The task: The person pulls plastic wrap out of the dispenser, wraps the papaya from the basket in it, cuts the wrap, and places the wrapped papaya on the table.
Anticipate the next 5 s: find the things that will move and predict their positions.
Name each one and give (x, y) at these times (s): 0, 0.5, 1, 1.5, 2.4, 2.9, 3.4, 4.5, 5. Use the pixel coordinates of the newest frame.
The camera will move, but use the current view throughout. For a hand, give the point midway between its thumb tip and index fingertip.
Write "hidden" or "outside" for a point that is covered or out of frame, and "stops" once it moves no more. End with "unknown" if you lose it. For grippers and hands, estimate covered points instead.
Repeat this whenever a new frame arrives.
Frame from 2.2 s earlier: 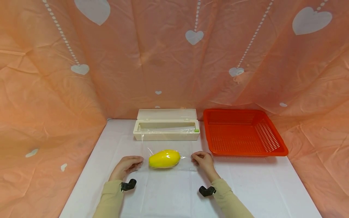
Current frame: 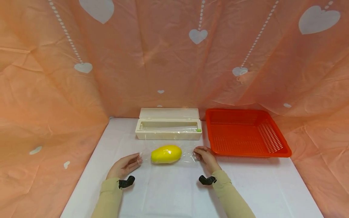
yellow papaya: (166, 154) (166, 154) (166, 160) (166, 160) (167, 157) (168, 154) (168, 155) (169, 150) (170, 146)
clear plastic wrap sheet: (168, 154) (169, 153) (170, 154) (170, 154) (168, 153) (169, 151) (168, 151) (169, 148) (170, 144)
left hand: (136, 154) (140, 144) (154, 145) (154, 146) (154, 144) (155, 145) (154, 146) (157, 148) (158, 144)
right hand: (192, 150) (192, 150) (197, 150) (185, 152) (177, 151) (176, 152) (176, 153) (179, 148) (187, 146)

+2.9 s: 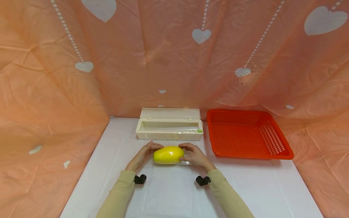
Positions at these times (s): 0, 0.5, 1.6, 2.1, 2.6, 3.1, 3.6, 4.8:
yellow papaya: (168, 155) (169, 156) (170, 151) (171, 146) (171, 144) stops
clear plastic wrap sheet: (170, 151) (169, 152) (170, 148) (171, 145) stops
left hand: (156, 145) (154, 147) (158, 148) (159, 144) (158, 143) (154, 146) (149, 145) (146, 141)
right hand: (177, 153) (177, 154) (180, 149) (188, 146) (192, 139) (190, 141) stops

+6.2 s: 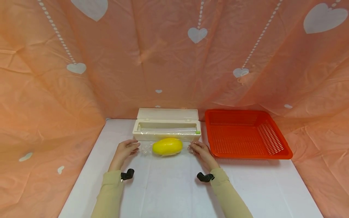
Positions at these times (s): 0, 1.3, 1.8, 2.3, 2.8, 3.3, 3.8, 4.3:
clear plastic wrap sheet: (166, 145) (170, 145) (171, 145) (172, 141) stops
left hand: (137, 143) (159, 140) (161, 137) (172, 128) (177, 124) (182, 126) (190, 126) (194, 127)
right hand: (189, 144) (189, 143) (195, 141) (196, 134) (195, 133) stops

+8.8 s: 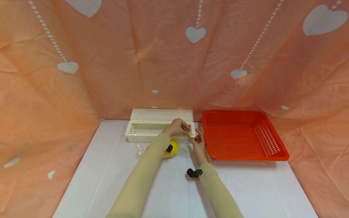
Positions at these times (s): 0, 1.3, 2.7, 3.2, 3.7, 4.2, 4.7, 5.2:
clear plastic wrap sheet: (176, 147) (176, 147) (176, 147) (176, 147) (176, 147) (176, 147) (162, 150) (163, 152)
green cutter slider of the wrap dispenser: (190, 133) (163, 132) (138, 132) (135, 132) (128, 132) stops
left hand: (188, 133) (160, 132) (135, 131) (131, 132) (124, 130) (132, 138) (136, 138) (135, 139)
right hand: (191, 133) (190, 133) (190, 133) (191, 133) (191, 133) (191, 133) (190, 138) (188, 140)

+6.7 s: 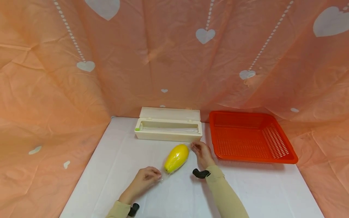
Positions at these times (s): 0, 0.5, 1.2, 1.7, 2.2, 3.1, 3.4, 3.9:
left hand: (159, 178) (157, 173) (154, 169) (146, 165) (159, 150) (172, 152) stops
right hand: (193, 142) (192, 140) (196, 145) (184, 151) (180, 149) (180, 147) (187, 146) (181, 167)

